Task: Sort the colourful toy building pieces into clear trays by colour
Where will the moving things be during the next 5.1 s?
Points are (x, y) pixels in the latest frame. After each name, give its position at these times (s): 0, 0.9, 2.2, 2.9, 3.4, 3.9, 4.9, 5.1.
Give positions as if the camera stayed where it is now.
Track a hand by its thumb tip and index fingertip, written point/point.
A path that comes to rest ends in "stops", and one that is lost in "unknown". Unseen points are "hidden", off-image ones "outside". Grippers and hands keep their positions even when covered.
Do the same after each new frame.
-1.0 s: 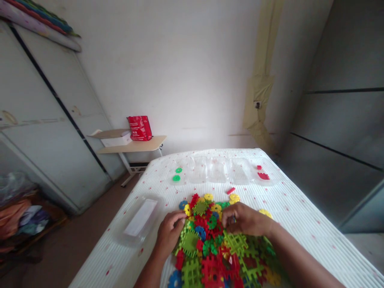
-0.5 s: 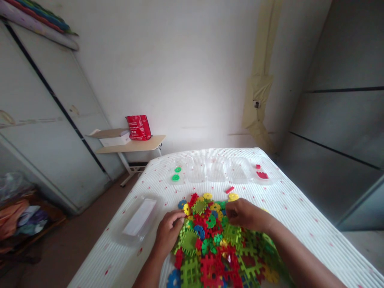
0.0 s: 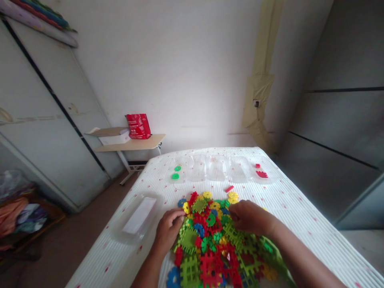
light green lattice square piece: (232, 232) (229, 230) (234, 173) (235, 175) stops
light green solid toothed piece: (199, 206) (199, 206) (199, 206) (199, 206) (199, 206) (200, 200) (187, 231) (184, 237)
light green solid toothed piece: (188, 238) (188, 238) (188, 238) (188, 238) (188, 238) (188, 238) (183, 246) (184, 251)
right hand: (240, 221)/(238, 221) (236, 239)/(227, 217) (239, 177)/(233, 172) (229, 177)/(226, 180) (209, 203)/(211, 202) (201, 207)/(202, 196) (185, 263)/(186, 241) (192, 258)/(189, 239)

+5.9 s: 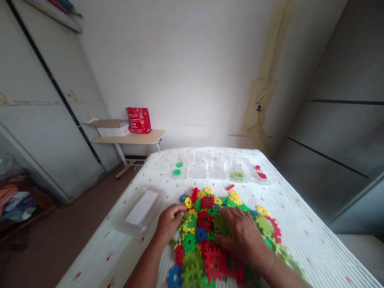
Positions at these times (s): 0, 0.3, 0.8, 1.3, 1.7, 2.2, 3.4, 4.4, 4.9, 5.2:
light green solid toothed piece: (221, 224) (229, 221) (228, 225) (229, 223) (243, 167) (238, 172) (239, 175) stops
red toothed frame piece: (275, 230) (275, 230) (275, 230) (275, 230) (275, 230) (275, 230) (275, 230) (275, 230) (275, 226) (274, 220)
right hand: (222, 237)/(220, 212) (234, 229)/(227, 205) (232, 237)/(223, 211) (235, 235)/(227, 208) (246, 172)/(241, 158) (242, 178)/(233, 167) (265, 191)/(261, 193) (264, 211)/(264, 208) (279, 225)/(271, 221) (276, 215)/(273, 215)

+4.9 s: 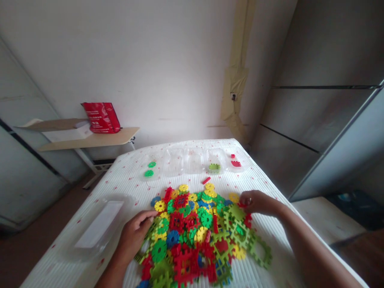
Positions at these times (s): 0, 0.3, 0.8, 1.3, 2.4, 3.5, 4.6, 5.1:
red toothed frame piece: (246, 211) (245, 206) (245, 207) (248, 228) (238, 164) stops
red toothed square piece: (181, 202) (181, 202) (181, 202) (181, 202) (181, 202) (181, 202) (178, 202) (236, 152)
right hand: (249, 210)/(243, 207) (246, 201)/(245, 201) (252, 206)/(250, 205) (255, 231)/(251, 230) (242, 153)/(243, 151) (207, 182)/(207, 182) (180, 209)/(179, 201) (233, 156)/(237, 154)

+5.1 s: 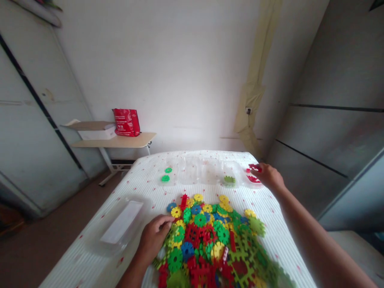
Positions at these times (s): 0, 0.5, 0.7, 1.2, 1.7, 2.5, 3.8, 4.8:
red toothed square piece: (255, 167) (252, 174) (252, 175) (251, 177) (251, 177) (251, 177) hidden hidden
pair of red toothed square pieces: (200, 235) (200, 235) (200, 235) (198, 235) (194, 234) (206, 224) (251, 174) (251, 174)
right hand: (251, 170)/(255, 169) (252, 169)/(252, 172) (234, 184)/(232, 185) (214, 249)/(207, 237) (201, 237)/(199, 222) (210, 234)/(205, 219) (241, 200)/(234, 199) (231, 197)/(225, 193)

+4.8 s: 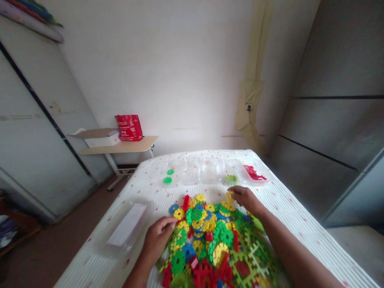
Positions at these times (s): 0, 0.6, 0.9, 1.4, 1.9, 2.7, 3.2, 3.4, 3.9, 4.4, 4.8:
bunch of yellow gear discs: (230, 198) (227, 203) (226, 202) (234, 199) (234, 204) (235, 204) (235, 196) (230, 191) (210, 177) stops
left hand: (175, 223)/(178, 222) (174, 223)/(178, 222) (175, 224)/(178, 222) (175, 223)/(178, 222) (175, 224)/(178, 222) (174, 224)/(178, 222) (174, 224)/(178, 221) (174, 223)/(178, 221) (173, 223)/(177, 222) (172, 222)/(177, 220) (187, 226)/(195, 210)
right hand: (233, 196)/(227, 192) (229, 206)/(225, 202) (228, 205)/(224, 200) (234, 196)/(232, 196) (237, 207)/(232, 203) (236, 206)/(235, 205) (232, 199)/(236, 199) (227, 192)/(230, 191) (215, 166)/(215, 164) (252, 201)/(250, 200) (251, 202)/(249, 202)

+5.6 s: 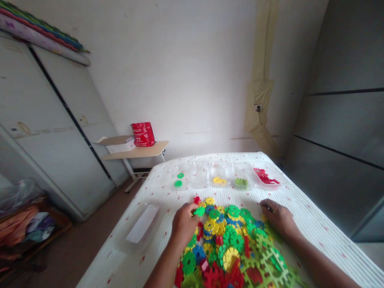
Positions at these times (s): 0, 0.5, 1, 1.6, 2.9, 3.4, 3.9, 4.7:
bunch of green gear discs: (199, 211) (199, 179) (198, 181) (203, 181) (200, 184) (191, 166) (181, 181) (181, 181)
left hand: (194, 216)/(200, 209) (200, 176)/(197, 172) (185, 197)/(188, 195) (206, 178)/(204, 174) (207, 180)/(206, 176) (190, 168)/(192, 168) (179, 173)/(183, 172) (179, 242)/(182, 232)
right hand: (263, 207)/(260, 207) (264, 207)/(260, 207) (263, 207)/(259, 207) (262, 207)/(259, 208) (262, 207)/(258, 208) (262, 208)/(259, 208) (262, 208)/(259, 208) (273, 213)/(269, 215)

